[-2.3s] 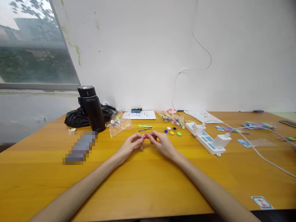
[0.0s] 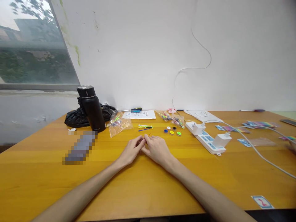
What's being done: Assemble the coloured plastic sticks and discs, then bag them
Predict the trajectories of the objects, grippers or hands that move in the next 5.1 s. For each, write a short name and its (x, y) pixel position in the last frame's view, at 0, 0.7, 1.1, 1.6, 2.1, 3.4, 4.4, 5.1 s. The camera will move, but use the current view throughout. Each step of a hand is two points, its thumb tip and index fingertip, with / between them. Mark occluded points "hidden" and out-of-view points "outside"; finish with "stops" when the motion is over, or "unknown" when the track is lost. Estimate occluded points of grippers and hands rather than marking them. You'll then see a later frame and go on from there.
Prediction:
red plastic disc: hidden hidden (140, 142) (139, 139) (138, 135) hidden (139, 135) (156, 125)
red plastic stick: (149, 136) (149, 138) (144, 137) (144, 140) (145, 134) (144, 130) hidden (144, 129)
left hand: (147, 140)/(147, 146) (148, 147)/(150, 149) (140, 138)/(142, 142) (142, 137)/(140, 138) (138, 133)/(137, 134) (141, 141)/(142, 141) (140, 138)/(143, 133) (142, 144)/(146, 142)
right hand: (142, 145)/(145, 142) (147, 150)/(147, 149) (146, 146)/(144, 146) (147, 143)/(144, 140) (151, 134)/(150, 136) (150, 129)/(150, 128) (141, 139)/(138, 134) (154, 126)/(156, 125)

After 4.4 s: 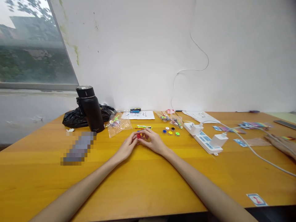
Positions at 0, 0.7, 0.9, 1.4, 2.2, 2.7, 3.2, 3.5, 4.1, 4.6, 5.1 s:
red plastic disc: (139, 136) (155, 125) (153, 126) (185, 125) (183, 128) (181, 131) stops
green plastic disc: (178, 133) (178, 133) (178, 133) (178, 133) (178, 133) (178, 133) (178, 133) (178, 133) (178, 133) (174, 132) (170, 131)
left hand: (140, 138)/(143, 134) (141, 145)/(145, 142) (141, 145)/(145, 143) (141, 146)/(145, 143) (141, 146)/(146, 144) (141, 146)/(146, 144) (141, 146)/(147, 145) (141, 147)/(147, 147) (141, 148)/(147, 148) (141, 149)/(147, 148) (142, 147)/(147, 145)
right hand: (140, 139)/(137, 134) (153, 126)/(155, 125) (152, 129)/(153, 127) (184, 127)/(184, 125) (170, 128)/(167, 127) (155, 141)/(151, 142) (155, 142)/(151, 142) (155, 142)/(151, 142) (154, 142)/(151, 142) (175, 130)/(174, 130) (168, 131)/(169, 131)

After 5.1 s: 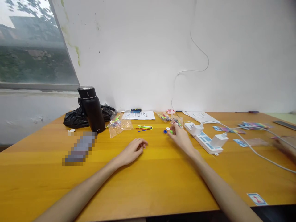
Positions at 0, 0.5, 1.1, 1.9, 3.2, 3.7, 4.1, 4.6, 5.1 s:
green plastic disc: (172, 131) (145, 140) (145, 140) (146, 141) (145, 142) (146, 141) (142, 138) (139, 134) (139, 135)
green plastic stick: (145, 128) (145, 128) (145, 128) (147, 125) (151, 122) (147, 127) (136, 135) (142, 131) (141, 131)
left hand: (144, 147)/(148, 145) (147, 143)/(146, 141) (147, 142)/(146, 142) (148, 143)/(147, 143) (148, 143)/(147, 143) (148, 144)/(147, 143) (145, 139)/(144, 138) (141, 136)/(140, 134) (141, 136)/(142, 135)
right hand: (169, 131)/(170, 131) (152, 139)/(149, 138) (154, 128)/(152, 127) (154, 129)/(153, 129) (157, 126)/(154, 125) (156, 127)/(153, 127) (145, 135)/(144, 135) (148, 134)/(146, 134) (147, 136)/(143, 133)

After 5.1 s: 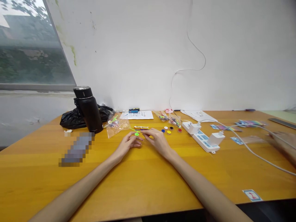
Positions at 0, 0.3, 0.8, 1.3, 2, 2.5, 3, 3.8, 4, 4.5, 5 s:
green plastic disc: (136, 134) (137, 135) (137, 137) (136, 137) (136, 134) (141, 126) (149, 118) (135, 139) (127, 131) (117, 135) (114, 139)
green plastic stick: (137, 131) (137, 133) (136, 136) (135, 136) (135, 133) (141, 125) (150, 118) (134, 139) (126, 134) (116, 136) (114, 139)
blue plastic disc: (163, 131) (163, 131) (163, 131) (163, 131) (163, 131) (163, 131) (163, 131) (163, 131) (163, 131) (163, 131) (152, 135)
left hand: (138, 135)/(139, 135) (138, 136)/(139, 137) (139, 136)/(140, 139) (138, 135)/(139, 136) (137, 133)/(138, 133) (137, 134)/(139, 133) (138, 136)/(139, 136) (136, 134)/(136, 136) (129, 131)/(128, 134) (117, 135)/(118, 135) (133, 141)/(135, 141)
right hand: (144, 135)/(140, 133) (144, 137)/(140, 135) (144, 140)/(140, 139) (142, 141)/(139, 141) (141, 137)/(140, 139) (151, 126)/(148, 129) (153, 124)/(151, 126) (133, 149)/(135, 151) (134, 148)/(134, 152) (136, 150)/(133, 151) (159, 131)/(157, 129)

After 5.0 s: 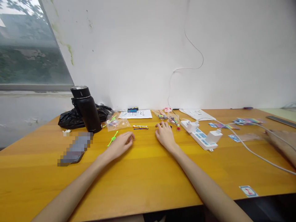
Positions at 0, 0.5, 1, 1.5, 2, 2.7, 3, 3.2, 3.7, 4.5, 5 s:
blue plastic disc: (151, 134) (139, 138) (136, 140) (136, 141) (137, 141) (136, 141) (136, 141) (134, 137) (135, 135) stops
blue plastic stick: (141, 129) (141, 129) (141, 129) (139, 132) (144, 135) (147, 135) (144, 133) (143, 134) (138, 135) stops
left hand: (131, 140)/(134, 140) (138, 141)/(138, 135) (137, 142)/(138, 140) (137, 142)/(138, 140) (136, 143)/(139, 140) (137, 143)/(139, 141) (137, 142)/(139, 140) (137, 137)/(137, 135) (139, 138)/(138, 134) stops
right hand: (158, 130)/(156, 128) (141, 140)/(140, 136) (142, 138)/(138, 132) (141, 139)/(138, 133) (146, 133)/(146, 134) (151, 133)/(149, 132) (148, 134)/(147, 134) (147, 134)/(146, 134) (139, 137)/(138, 137) (140, 136)/(139, 136) (139, 137)/(140, 136)

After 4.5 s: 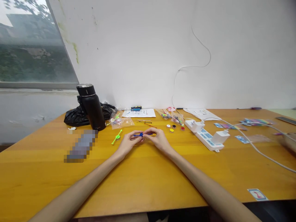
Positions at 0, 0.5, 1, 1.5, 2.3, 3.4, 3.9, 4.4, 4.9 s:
blue plastic disc: (141, 134) (141, 134) (143, 133) (143, 135) (141, 133) (141, 129) (149, 123) (140, 132) (119, 122)
blue plastic stick: (142, 135) (141, 134) (143, 134) (143, 136) (140, 132) (141, 130) (149, 123) (140, 133) (120, 121)
left hand: (144, 137)/(143, 132) (144, 137)/(144, 132) (143, 136)/(145, 132) (144, 137)/(146, 135) (141, 133)/(143, 131) (138, 130)/(140, 128) (138, 132)/(139, 133) (140, 133)/(140, 131) (122, 123)/(121, 127)
right hand: (144, 135)/(143, 135) (143, 136)/(144, 135) (143, 136)/(141, 132) (143, 138)/(140, 138) (143, 134)/(140, 137) (140, 140)/(140, 144) (148, 132)/(148, 135) (141, 143)/(143, 145) (141, 144)/(141, 147)

